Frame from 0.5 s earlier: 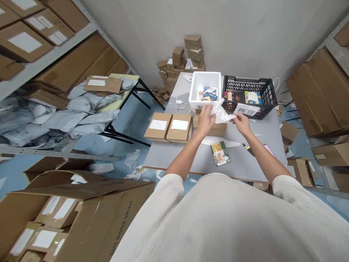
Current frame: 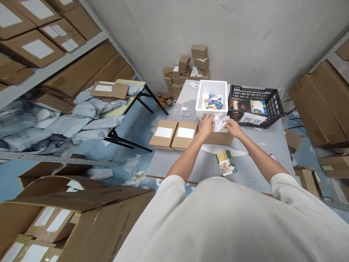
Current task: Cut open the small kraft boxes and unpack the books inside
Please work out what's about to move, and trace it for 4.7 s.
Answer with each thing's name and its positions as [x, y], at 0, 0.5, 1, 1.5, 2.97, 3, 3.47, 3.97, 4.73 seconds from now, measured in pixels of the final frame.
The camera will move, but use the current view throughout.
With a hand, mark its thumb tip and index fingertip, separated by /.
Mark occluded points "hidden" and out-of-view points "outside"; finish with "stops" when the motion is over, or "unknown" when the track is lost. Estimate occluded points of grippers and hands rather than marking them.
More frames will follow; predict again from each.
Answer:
small green and yellow book: [226, 163] [226, 163] [226, 163] [226, 163] [226, 161] [226, 161] [233, 160] [235, 161] [232, 160]
left hand: [213, 122]/[216, 118] [215, 127]/[218, 124] [216, 126]/[218, 124] [215, 130]/[218, 125] [222, 170]/[223, 165] [223, 171]/[223, 165] [229, 169]/[230, 163] [230, 171]/[231, 165] unknown
right hand: [224, 124]/[221, 123] [223, 130]/[220, 129] [221, 133]/[217, 128] [220, 133]/[218, 129] [232, 166]/[230, 160] [232, 167]/[230, 161] [238, 164]/[238, 160] [240, 165]/[240, 165] [236, 160]/[236, 162]

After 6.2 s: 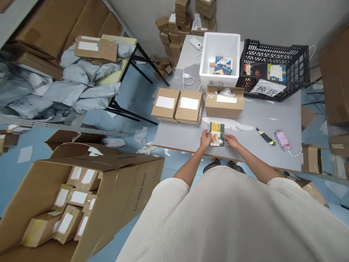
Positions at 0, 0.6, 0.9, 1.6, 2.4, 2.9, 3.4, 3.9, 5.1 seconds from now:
opened small kraft box: [225, 103] [225, 103] [225, 103] [225, 103] [225, 103] [222, 103] [223, 104] [223, 104] [269, 115]
small green and yellow book: [217, 134] [218, 135] [218, 136] [228, 121] [226, 87] [217, 63] stops
left hand: [210, 133]/[208, 130] [211, 139]/[209, 134] [214, 140]/[211, 136] [228, 133]/[222, 128] [219, 94]/[214, 93] [209, 84]/[208, 79] [212, 97]/[208, 85] [212, 105]/[212, 97] [254, 116]/[259, 105]
right hand: [223, 136]/[223, 137] [221, 138]/[222, 136] [221, 138]/[222, 137] [239, 137]/[238, 131] [232, 94]/[235, 92] [228, 83]/[232, 83] [231, 94]/[233, 88] [233, 106]/[235, 101] [282, 126]/[290, 119]

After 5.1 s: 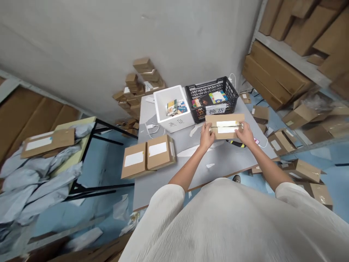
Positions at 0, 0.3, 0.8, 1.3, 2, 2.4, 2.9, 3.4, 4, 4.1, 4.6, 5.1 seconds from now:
opened small kraft box: [225, 127] [251, 126] [298, 134] [295, 140] hidden hidden hidden hidden hidden hidden hidden hidden
taped small kraft box with white labels: [160, 151] [160, 151] [160, 151] [160, 151] [160, 151] [160, 151] [163, 151] [166, 151] [181, 148] [190, 146] [204, 144] [204, 145]
left hand: [213, 133]/[212, 124] [237, 131]/[238, 122] [279, 131]/[284, 122] [263, 129]/[269, 121] [229, 137]/[229, 130] [200, 150]/[199, 142] [162, 165]/[159, 158] [164, 167]/[160, 161] [179, 162]/[175, 155] [188, 159]/[183, 152] [202, 160]/[198, 152] [205, 162]/[201, 161]
right hand: [236, 130]/[239, 122] [263, 132]/[266, 125] [310, 146]/[318, 142] [294, 145]/[295, 140] [251, 137]/[248, 133] [220, 143]/[217, 140] [182, 160]/[181, 158] [173, 162]/[173, 155] [189, 159]/[190, 150] [198, 156]/[199, 148] [216, 151]/[214, 146] [206, 137]/[204, 130]

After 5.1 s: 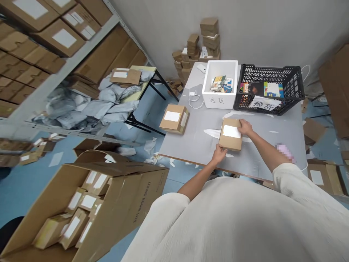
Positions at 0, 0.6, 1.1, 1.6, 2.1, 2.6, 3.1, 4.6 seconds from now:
taped small kraft box with white labels: [231, 134] [232, 138] [233, 139] [235, 138] [236, 138] [239, 135] [238, 141] [240, 139]
left hand: [226, 150]/[223, 147] [220, 138]/[219, 132] [222, 129]/[217, 123] [222, 134]/[220, 133] [223, 134]/[224, 129] [224, 134]/[221, 125] [224, 142]/[222, 134] [241, 140]/[245, 135]
right hand: [238, 128]/[238, 120] [247, 142]/[247, 145] [250, 133]/[253, 131] [249, 139]/[250, 142] [249, 138]/[250, 136] [251, 142]/[259, 133] [250, 147]/[254, 144] [259, 141]/[256, 140]

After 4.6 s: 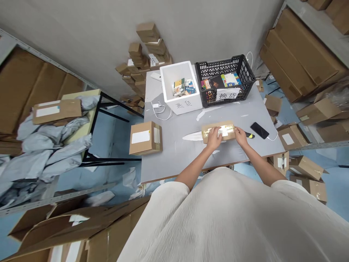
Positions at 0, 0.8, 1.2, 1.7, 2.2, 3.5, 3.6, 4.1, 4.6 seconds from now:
taped small kraft box with white labels: [219, 132] [195, 134] [196, 134] [220, 130] hidden hidden [220, 132] stops
black and yellow utility knife: [249, 135] [249, 135] [249, 135] [249, 135] [240, 131] [242, 120] [235, 117] [219, 129] [218, 130]
left hand: [220, 134]/[222, 128] [185, 137]/[182, 131] [187, 137]/[183, 131] [212, 134]/[208, 129] unknown
right hand: [235, 128]/[232, 128] [203, 134]/[207, 127] [203, 134]/[203, 128] [225, 129]/[226, 123] [241, 132]/[239, 131] [242, 122]/[240, 121] [239, 120]/[236, 120] [220, 131]/[219, 129] [219, 131]/[218, 130]

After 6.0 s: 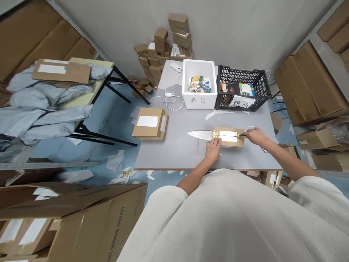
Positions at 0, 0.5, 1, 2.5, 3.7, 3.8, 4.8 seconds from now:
black and yellow utility knife: [243, 135] [247, 137] [250, 138] [247, 136] [256, 142] [254, 142] [247, 143]
left hand: [217, 150]/[222, 138] [217, 150]/[222, 138] [217, 151]/[222, 139] [230, 147]/[234, 138] [233, 138]/[234, 130] [233, 135]/[235, 129] [233, 137]/[238, 128]
right hand: [245, 136]/[243, 136] [250, 137]/[248, 137] [252, 139]/[250, 138] [252, 136]/[249, 137] [256, 143]/[257, 146] [256, 143]/[254, 145] [249, 146]/[247, 141]

